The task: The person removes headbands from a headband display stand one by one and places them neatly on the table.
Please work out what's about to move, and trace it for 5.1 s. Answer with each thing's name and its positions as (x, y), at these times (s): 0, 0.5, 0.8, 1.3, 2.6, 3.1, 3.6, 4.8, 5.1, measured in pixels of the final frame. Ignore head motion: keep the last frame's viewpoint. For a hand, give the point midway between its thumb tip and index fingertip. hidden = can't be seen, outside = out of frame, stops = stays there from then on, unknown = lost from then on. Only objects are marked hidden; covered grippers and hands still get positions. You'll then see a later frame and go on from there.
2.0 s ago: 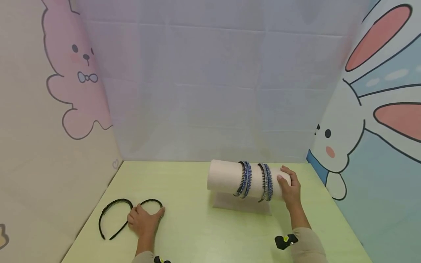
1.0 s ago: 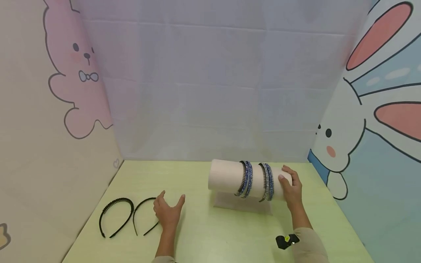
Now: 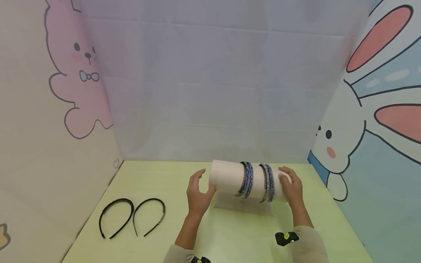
blue beaded headband: (243, 179) (243, 179) (243, 179) (245, 179) (238, 178) (235, 178) (229, 177) (220, 176) (217, 176)
left hand: (209, 176) (234, 172) (243, 172) (247, 171) (240, 177) (237, 177) (232, 176) (225, 174) (222, 173)

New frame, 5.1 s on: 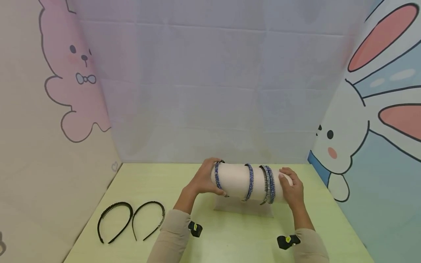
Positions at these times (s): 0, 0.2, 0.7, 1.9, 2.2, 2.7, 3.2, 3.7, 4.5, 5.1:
blue beaded headband: (218, 178) (216, 178) (215, 178) (209, 183) (205, 187) (204, 198) (197, 205) (184, 209) (182, 216) (181, 219)
left hand: (222, 176) (221, 176) (220, 175) (210, 179) (205, 182) (203, 190) (197, 196) (184, 197) (183, 203) (185, 206)

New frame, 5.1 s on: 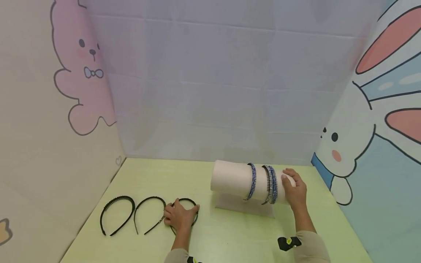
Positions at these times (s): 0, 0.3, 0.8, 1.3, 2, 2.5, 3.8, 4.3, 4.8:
left hand: (187, 202) (187, 204) (187, 204) (186, 204) (198, 199) (213, 193) (247, 176) (255, 173) (258, 171)

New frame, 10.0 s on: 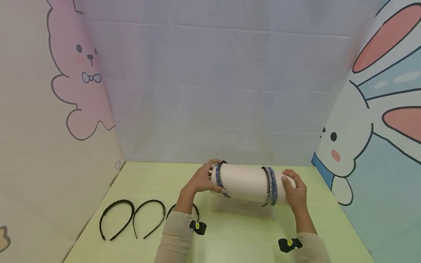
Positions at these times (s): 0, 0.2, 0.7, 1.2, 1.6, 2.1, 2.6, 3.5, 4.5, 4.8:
blue beaded headband: (219, 179) (220, 179) (216, 178) (212, 179) (210, 179) (208, 181) (208, 190) (203, 213) (173, 230) (161, 234)
left hand: (222, 175) (222, 176) (219, 176) (214, 176) (212, 177) (209, 180) (207, 188) (201, 210) (171, 219) (162, 222)

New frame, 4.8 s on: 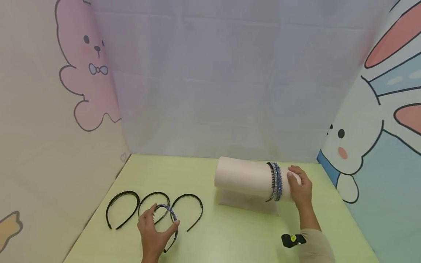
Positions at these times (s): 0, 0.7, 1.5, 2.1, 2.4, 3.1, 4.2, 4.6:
blue beaded headband: (166, 224) (138, 236) (112, 250) (110, 250) (112, 247) (112, 242) stops
left hand: (166, 213) (139, 224) (114, 237) (114, 237) (115, 235) (116, 231) (130, 224) (142, 215)

